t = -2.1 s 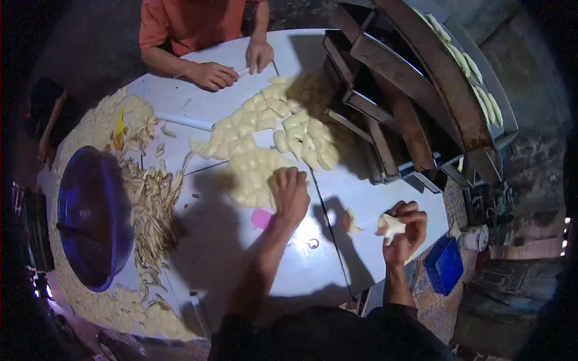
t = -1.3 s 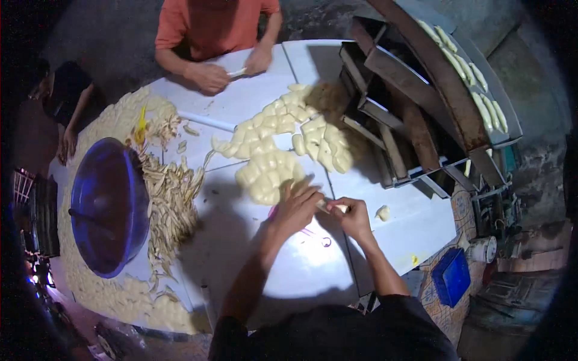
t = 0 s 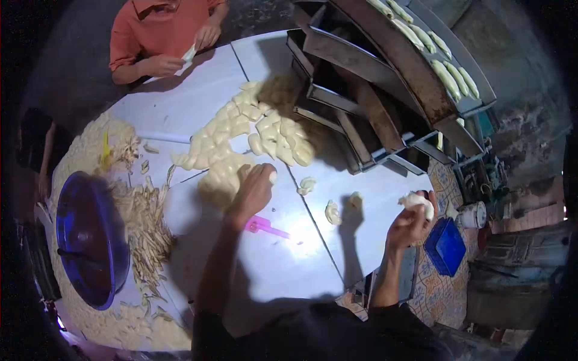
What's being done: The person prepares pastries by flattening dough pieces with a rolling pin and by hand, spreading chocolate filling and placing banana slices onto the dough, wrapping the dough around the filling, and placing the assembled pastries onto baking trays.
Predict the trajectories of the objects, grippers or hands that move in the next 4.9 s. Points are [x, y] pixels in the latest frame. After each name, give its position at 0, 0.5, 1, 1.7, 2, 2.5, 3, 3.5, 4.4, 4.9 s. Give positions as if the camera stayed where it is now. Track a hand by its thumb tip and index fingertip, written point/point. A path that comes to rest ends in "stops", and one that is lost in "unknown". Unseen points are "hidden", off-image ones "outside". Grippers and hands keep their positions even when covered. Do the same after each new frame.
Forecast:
oval dough piece: hidden hidden hidden hidden hidden [271, 168] [326, 251] hidden hidden [327, 251]
left hand: [265, 179]/[273, 169] [264, 173]/[261, 161] [278, 170]/[268, 161] [268, 177]/[270, 165] [267, 163]/[266, 155] [254, 174]/[252, 148] [234, 173]/[240, 159] [236, 192]/[239, 165] [240, 178]/[231, 158] [230, 172]/[216, 154]
right hand: [420, 204]/[428, 190] [257, 182]/[264, 166] [396, 215]/[399, 201] [299, 172]/[295, 169] [312, 214]/[329, 187] [263, 164]/[264, 157] [333, 256]/[342, 239] [267, 201]/[272, 198] [249, 179]/[247, 169] [316, 210]/[313, 193]

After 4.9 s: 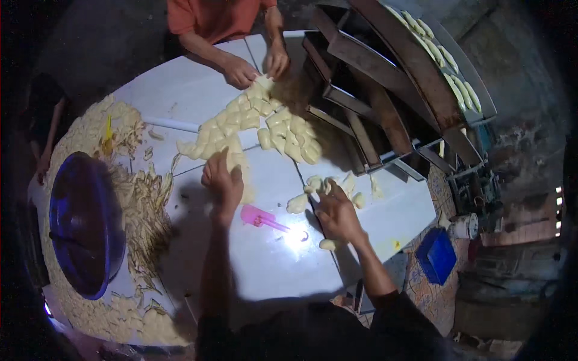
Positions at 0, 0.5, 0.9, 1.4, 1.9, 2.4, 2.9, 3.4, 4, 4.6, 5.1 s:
large dough clump: [238, 176] [239, 185] [248, 183] [233, 181] [245, 195] [234, 182] [246, 179] [235, 190] [248, 205] [250, 203] [245, 181]
left hand: [237, 164]/[224, 145] [232, 169]/[220, 150] [244, 185]/[236, 177] [226, 164]/[227, 157] [245, 195]/[242, 185] [227, 165]/[230, 161] [253, 185]/[241, 144] [220, 165]/[222, 158] [295, 241]/[285, 209] [248, 212]/[252, 198] [237, 172]/[239, 165]
right hand: [322, 208]/[319, 191] [238, 164]/[243, 160] [296, 168]/[303, 160] [405, 219]/[402, 198] [258, 198]/[252, 186] [410, 218]/[418, 199] [251, 193]/[245, 166] [375, 178]/[376, 167] [303, 218]/[290, 205] [272, 209]/[267, 201] [242, 174]/[241, 161]

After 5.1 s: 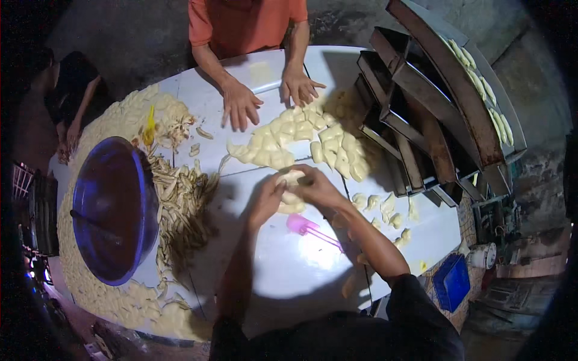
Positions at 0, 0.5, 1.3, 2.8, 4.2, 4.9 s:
large dough clump: [292, 190] [271, 197] [294, 196] hidden hidden hidden
left hand: [284, 179]/[286, 173] [259, 180]/[261, 176] [281, 188]/[269, 177] [351, 278]/[354, 271] [295, 269]/[301, 255] [271, 227]/[263, 209]
right hand: [291, 182]/[290, 170] [391, 192]/[390, 181] [309, 199]/[304, 189] [409, 296]/[406, 271] [424, 268]/[426, 259] [313, 233]/[308, 219]

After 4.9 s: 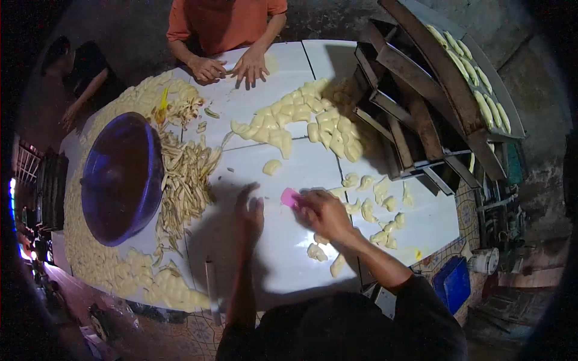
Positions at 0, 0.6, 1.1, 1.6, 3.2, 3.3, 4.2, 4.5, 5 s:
stretchy dough strip: hidden hidden hidden hidden [255, 177] [265, 185] [318, 268] [342, 272] [334, 262]
left hand: [265, 201]/[258, 182] [301, 246]/[296, 238] [287, 266]/[291, 260] [296, 265]/[294, 246] [253, 220]/[246, 213] [264, 228]/[254, 218] [263, 272]/[258, 265] [248, 268]/[252, 258] [317, 287]/[316, 282]
right hand: [304, 208]/[300, 194] [305, 196]/[304, 188] [364, 258]/[366, 248] [318, 253]/[313, 238] [328, 189]/[328, 175] [304, 207]/[305, 188] [344, 272]/[340, 260] [375, 273]/[379, 250] [345, 258]/[339, 240]

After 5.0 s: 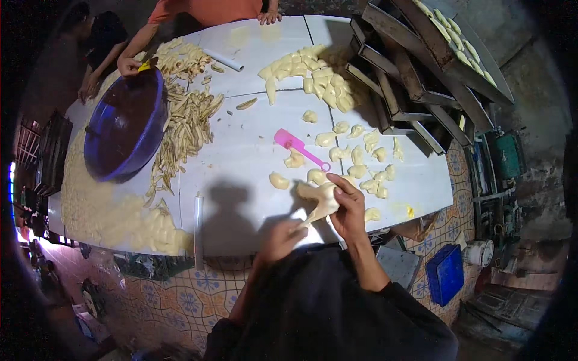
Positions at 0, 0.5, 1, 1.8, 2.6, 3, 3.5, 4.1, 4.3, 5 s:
stretchy dough strip: [323, 199] [332, 218] [345, 206] [381, 209] [341, 218] [336, 211] [393, 219] hidden hidden hidden
small dough piece: hidden hidden hidden hidden hidden hidden hidden hidden [332, 209] [343, 203]
left hand: [305, 229]/[305, 226] [252, 209]/[246, 203] [308, 228]/[312, 207] [276, 215]/[269, 202] [286, 224]/[275, 208] [299, 212]/[311, 209] [195, 194]/[210, 184] [269, 217]/[266, 210] [323, 221]/[325, 204] [289, 223]/[289, 212]
right hand: [333, 187]/[328, 171] [329, 223]/[332, 203] [345, 207]/[349, 187] [390, 207]/[389, 183] [351, 219]/[342, 196] [325, 221]/[320, 193] [418, 219]/[398, 220] [392, 187]/[399, 180] [325, 210]/[320, 197] [342, 209]/[346, 196]

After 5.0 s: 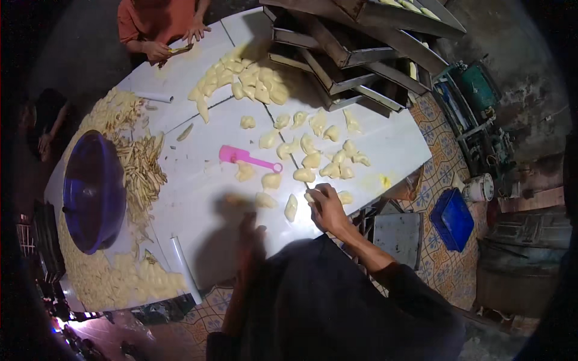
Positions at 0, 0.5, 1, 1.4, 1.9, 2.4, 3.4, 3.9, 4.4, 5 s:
white rolling pin: [186, 269] [186, 269] [186, 269] [186, 269] [186, 269] [186, 269] [186, 269] [215, 260] [225, 224] [215, 214]
round dough piece: hidden [269, 238] [275, 243] [236, 251] [209, 266] [219, 248] [219, 240] stops
left hand: [265, 233]/[261, 223] [259, 214]/[270, 216] [270, 228]/[264, 208] [227, 247]/[229, 236] [196, 255]/[209, 248] [223, 250]/[218, 234] [255, 257]/[225, 226] [207, 266]/[200, 254] [213, 212]/[199, 195] [200, 223]/[197, 211]
right hand: [311, 203]/[310, 189] [318, 197]/[315, 181] [272, 246]/[268, 230] [251, 241]/[241, 218] [294, 188]/[292, 174] [228, 247]/[224, 238] [247, 245]/[236, 227] [245, 251]/[230, 232] [231, 212]/[229, 200] [238, 209]/[233, 198]

